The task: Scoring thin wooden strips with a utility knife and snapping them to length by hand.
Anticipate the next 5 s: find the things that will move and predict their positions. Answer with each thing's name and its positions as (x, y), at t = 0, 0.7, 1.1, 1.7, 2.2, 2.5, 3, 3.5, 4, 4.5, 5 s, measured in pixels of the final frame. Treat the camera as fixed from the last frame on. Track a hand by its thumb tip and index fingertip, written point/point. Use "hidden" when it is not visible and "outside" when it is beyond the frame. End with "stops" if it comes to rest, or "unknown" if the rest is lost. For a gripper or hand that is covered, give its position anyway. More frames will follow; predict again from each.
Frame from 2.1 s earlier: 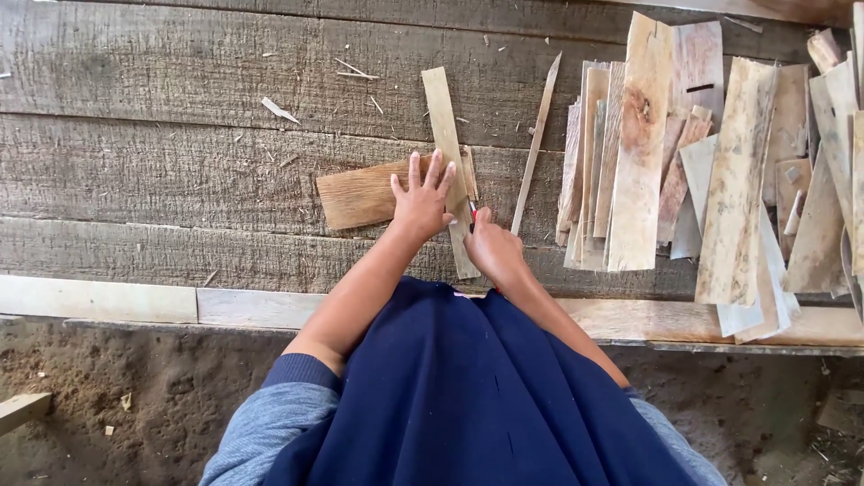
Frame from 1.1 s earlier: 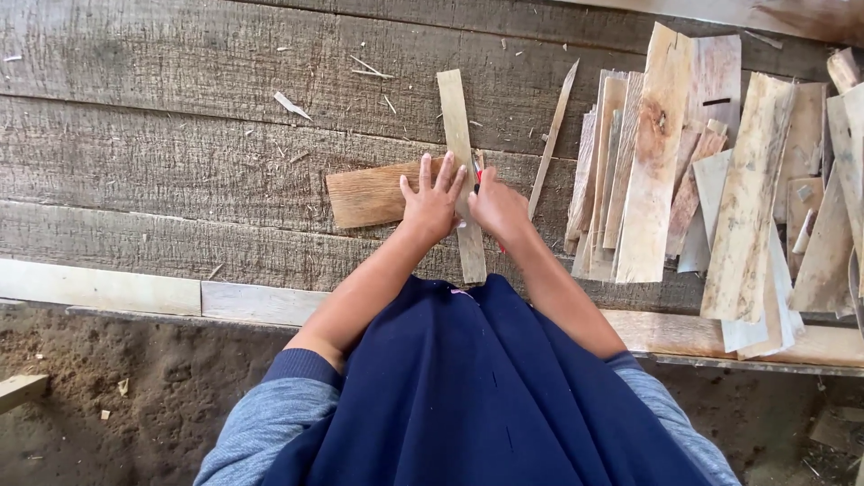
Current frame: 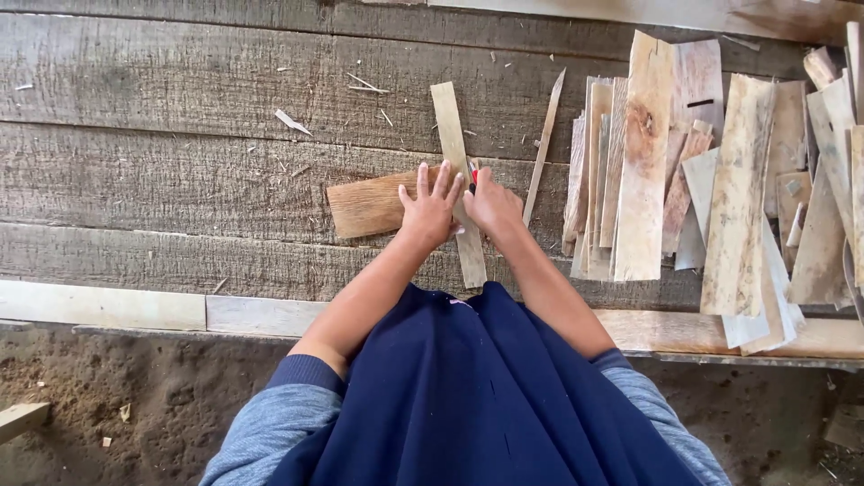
red utility knife: (475, 181) (483, 226) (495, 240) (475, 185) (486, 237) (485, 188) (478, 190) (493, 244) (500, 206) (484, 201) (492, 197)
brown rectangular veneer piece: (398, 203) (398, 201) (399, 199) (397, 205) (398, 201) (397, 203) (398, 206) (399, 203) (396, 206) (397, 205) (387, 182)
narrow pale wooden guide strip: (458, 184) (458, 184) (458, 181) (458, 186) (458, 183) (457, 184) (458, 186) (460, 185) (460, 187) (478, 166) (439, 168)
left hand: (459, 229)/(459, 179) (460, 229)/(459, 179) (461, 231)/(460, 180) (457, 230)/(459, 181) (461, 230)/(461, 180) (460, 232)/(460, 180) (459, 231)/(460, 181) (461, 230)/(460, 179) (453, 233)/(452, 172) (432, 206)/(432, 172) (440, 181)/(450, 181)
right hand: (461, 198)/(477, 190) (475, 240)/(490, 230) (483, 246)/(498, 241) (464, 202)/(479, 194) (481, 252)/(493, 246) (474, 204)/(491, 192) (464, 203)/(481, 194) (484, 255)/(502, 250) (485, 217)/(504, 213) (466, 219)/(494, 186) (468, 201)/(472, 184)

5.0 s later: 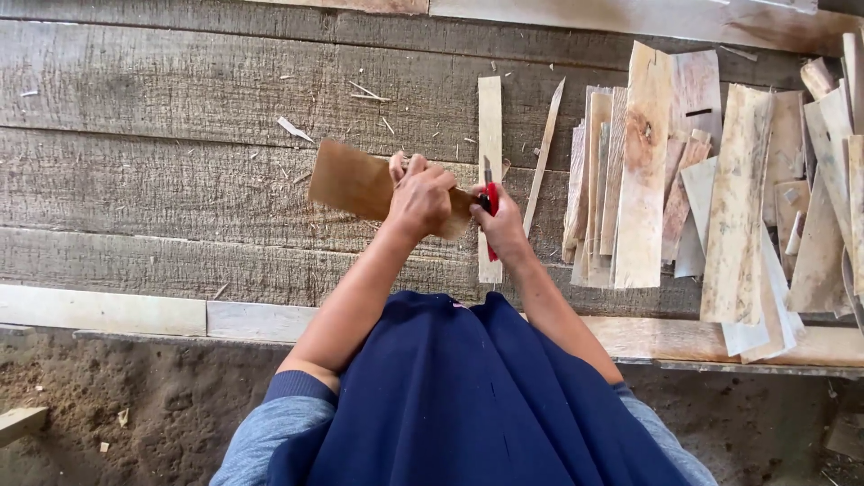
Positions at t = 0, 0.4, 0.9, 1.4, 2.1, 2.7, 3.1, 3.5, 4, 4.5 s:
red utility knife: (491, 205) (489, 232) (501, 218) (511, 231) (472, 251) stops
brown rectangular veneer piece: (387, 189) (420, 159) (436, 171) (527, 200) (514, 182) (614, 174) (634, 187) stops
long mottled beige veneer strip: (738, 204) (738, 204) (738, 204) (738, 204) (738, 204) (738, 204) (771, 195) (829, 203) outside outside
smooth grey-white veneer strip: (699, 201) (699, 201) (699, 201) (699, 201) (699, 201) (699, 201) (699, 201) (699, 201) (791, 255) (837, 253)
left hand: (439, 189)/(450, 189) (426, 192)/(384, 155) (429, 203)/(411, 166) (472, 222)/(472, 196) (453, 235)/(454, 207) (602, 255)/(636, 243) (680, 293)/(706, 282) (673, 269)/(668, 248) (676, 272)/(684, 263) (667, 251)/(677, 233)
right hand: (468, 209)/(472, 192) (470, 221)/(480, 213) (479, 223)/(489, 214) (500, 247)/(517, 229) (492, 242)/(514, 210) (641, 242)/(666, 224) (688, 270)/(718, 243) (724, 258)/(724, 255) (713, 248)/(722, 245) (719, 230)/(721, 225)

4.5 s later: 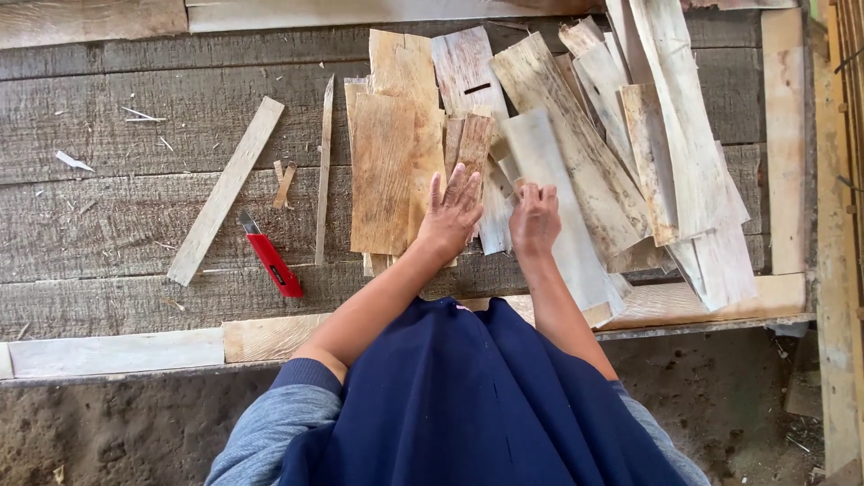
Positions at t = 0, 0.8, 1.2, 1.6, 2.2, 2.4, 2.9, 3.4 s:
smooth grey-white veneer strip: (560, 209) (567, 178) stops
wide whitish veneer sheet with a slot: (482, 108) (482, 108) (491, 123) (488, 122) (502, 132) (514, 130) (523, 110) (491, 100)
left hand: (467, 232)/(475, 213) (473, 221)/(487, 200) (478, 222)/(492, 190) (479, 218)/(488, 185) (476, 211)/(485, 184) (473, 213)/(484, 186) (468, 191)/(475, 176) (432, 169)/(436, 158)
right hand: (525, 204)/(523, 198) (485, 220)/(503, 190) (483, 215)/(500, 181) (489, 194)/(510, 168) (520, 168)/(525, 164) (531, 164)/(535, 163) (544, 148)/(550, 148) (510, 151)/(515, 145)

